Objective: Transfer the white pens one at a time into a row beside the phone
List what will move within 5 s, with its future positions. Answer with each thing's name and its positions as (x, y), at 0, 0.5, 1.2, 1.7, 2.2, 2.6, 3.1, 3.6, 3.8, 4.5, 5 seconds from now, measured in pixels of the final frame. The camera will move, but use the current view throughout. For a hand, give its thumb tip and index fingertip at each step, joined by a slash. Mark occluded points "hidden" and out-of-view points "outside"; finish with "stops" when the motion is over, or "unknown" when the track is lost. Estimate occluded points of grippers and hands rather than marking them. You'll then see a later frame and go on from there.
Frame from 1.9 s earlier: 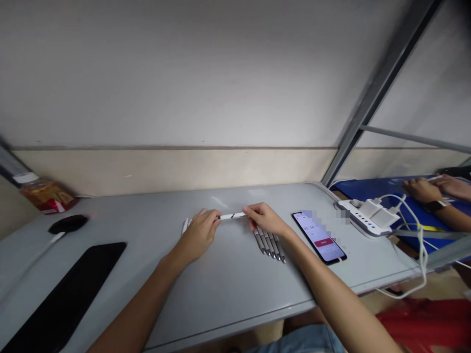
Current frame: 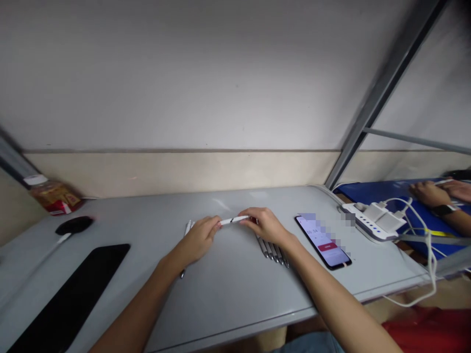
white pen with grey grip: (229, 222) (229, 221) (267, 216) (266, 215) (250, 227) (252, 235) (255, 239) stops
white pen with grey grip: hidden hidden (187, 255) (187, 255) (194, 248) (195, 246) (198, 246) (207, 239) (223, 230) (232, 219) (231, 218)
left hand: (220, 224)/(220, 233) (213, 225)/(218, 231) (197, 216)/(196, 214) (193, 227)/(195, 221) (199, 224)/(199, 223) (202, 224)/(199, 222) (204, 225)/(199, 228) (215, 234)/(208, 237) (227, 231)/(223, 234) (222, 222)/(225, 226) (214, 224)/(219, 230)
right hand: (242, 222)/(238, 220) (240, 218)/(245, 229) (264, 195)/(261, 189) (262, 196)/(258, 191) (246, 208)/(242, 209) (244, 218)/(243, 212) (247, 217)/(245, 214) (250, 213)/(247, 208) (238, 227)/(232, 215) (244, 211)/(247, 228) (243, 220)/(239, 214)

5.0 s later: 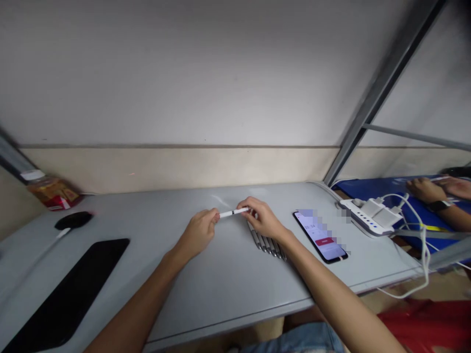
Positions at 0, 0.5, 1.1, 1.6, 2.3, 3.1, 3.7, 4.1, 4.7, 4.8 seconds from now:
left hand: (212, 219)/(217, 225) (221, 217)/(221, 225) (222, 219)/(222, 224) (220, 218)/(227, 215) (222, 221)/(222, 224) stops
right hand: (241, 214)/(237, 210) (242, 216)/(240, 213) (241, 214)/(239, 217) (249, 213)/(243, 211) (243, 216)/(236, 214) (242, 219)/(241, 213) (245, 212)/(246, 220) (243, 215)/(243, 216) (243, 216)/(241, 217) (242, 220)/(239, 213)

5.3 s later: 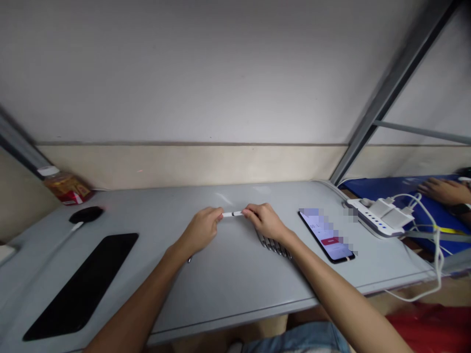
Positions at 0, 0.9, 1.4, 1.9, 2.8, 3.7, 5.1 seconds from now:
white pen with grey grip: (230, 214) (266, 208) (264, 210) (266, 210) (250, 227) stops
white pen with grey grip: hidden (193, 242) (193, 242) (193, 242) (193, 242) (196, 236) (236, 210)
left hand: (218, 218)/(221, 225) (204, 216)/(201, 213) (202, 218)/(201, 215) (202, 218)/(201, 215) (202, 219)/(202, 216) (203, 220)/(204, 215) (225, 216)/(226, 219)
right hand: (245, 212)/(247, 220) (265, 190)/(264, 184) (263, 190)/(261, 186) (264, 190)/(262, 186) (241, 210)/(242, 207) (249, 210)/(247, 203) (249, 204)/(252, 221)

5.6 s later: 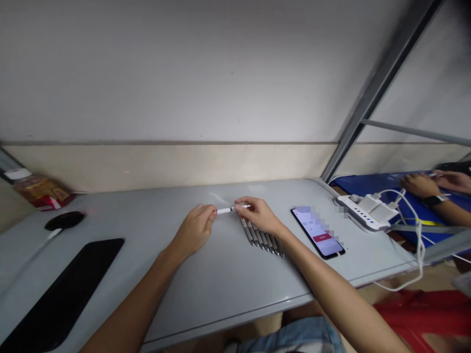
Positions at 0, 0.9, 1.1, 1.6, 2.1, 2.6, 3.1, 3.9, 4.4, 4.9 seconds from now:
white pen with grey grip: (227, 210) (229, 213) (228, 212) (228, 208) (226, 213) (227, 213) (227, 216) (226, 213) (225, 215) (256, 207)
left hand: (216, 214)/(216, 221) (219, 216)/(220, 220) (217, 215)/(218, 220) (213, 214)/(221, 211) (217, 217)/(219, 220) (217, 217)/(220, 216) (218, 217)/(220, 219) (217, 216)/(218, 221) (211, 217)/(214, 225) (217, 214)/(221, 217)
right hand: (238, 209)/(235, 208) (239, 212)/(238, 216) (241, 213)/(238, 212) (250, 206)/(244, 204) (237, 212)/(234, 211) (242, 206)/(245, 221) (241, 210)/(243, 219) (238, 214)/(237, 212) (236, 214)/(241, 223) (256, 191)/(253, 186)

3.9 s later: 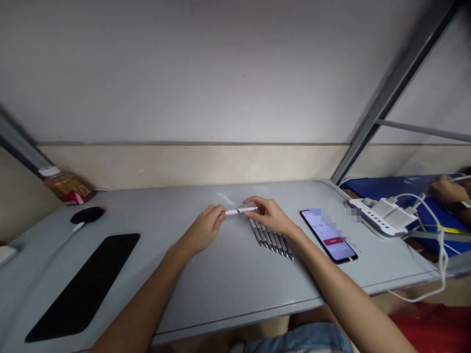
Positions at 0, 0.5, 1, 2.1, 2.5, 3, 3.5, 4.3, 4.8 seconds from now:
white pen with grey grip: (235, 212) (234, 214) (265, 208) (266, 208) (255, 213) (249, 225) stops
left hand: (226, 215)/(227, 220) (220, 216)/(222, 224) (226, 213)/(230, 216) (227, 214)/(225, 223) (227, 215)/(223, 224) (227, 215)/(226, 223) (227, 215)/(226, 223) (227, 216)/(225, 223) (245, 237)/(252, 225)
right hand: (247, 213)/(246, 211) (245, 214)/(249, 223) (265, 191)/(261, 186) (266, 189)/(262, 184) (255, 197)/(248, 191) (241, 213)/(239, 207) (242, 227)/(243, 211) (253, 210)/(260, 199) (260, 215)/(267, 204)

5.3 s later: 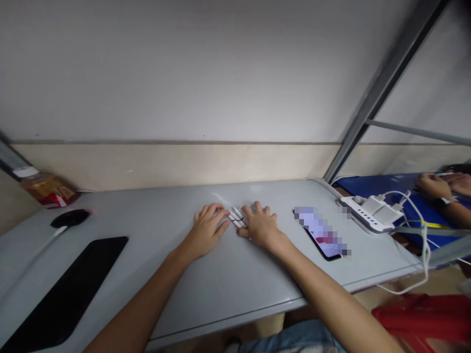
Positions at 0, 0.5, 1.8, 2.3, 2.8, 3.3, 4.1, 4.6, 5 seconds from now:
bunch of white pens: (238, 219) (235, 216) (226, 218) (232, 213) (234, 210) (239, 209) (238, 212) (241, 216) (239, 212)
left hand: (228, 222)/(232, 217) (224, 219)/(228, 213) (240, 226)/(236, 207) (239, 222)/(239, 213) (240, 225)/(233, 198) (245, 234)/(242, 206) (248, 244)/(247, 210) (236, 241)/(238, 207) (246, 234)/(246, 211)
right hand: (240, 229)/(245, 212) (255, 226)/(241, 206) (226, 225)/(228, 203) (223, 228)/(235, 197) (228, 224)/(240, 192) (236, 213)/(249, 190) (225, 222)/(242, 192) (228, 216)/(244, 190) (226, 222)/(240, 192)

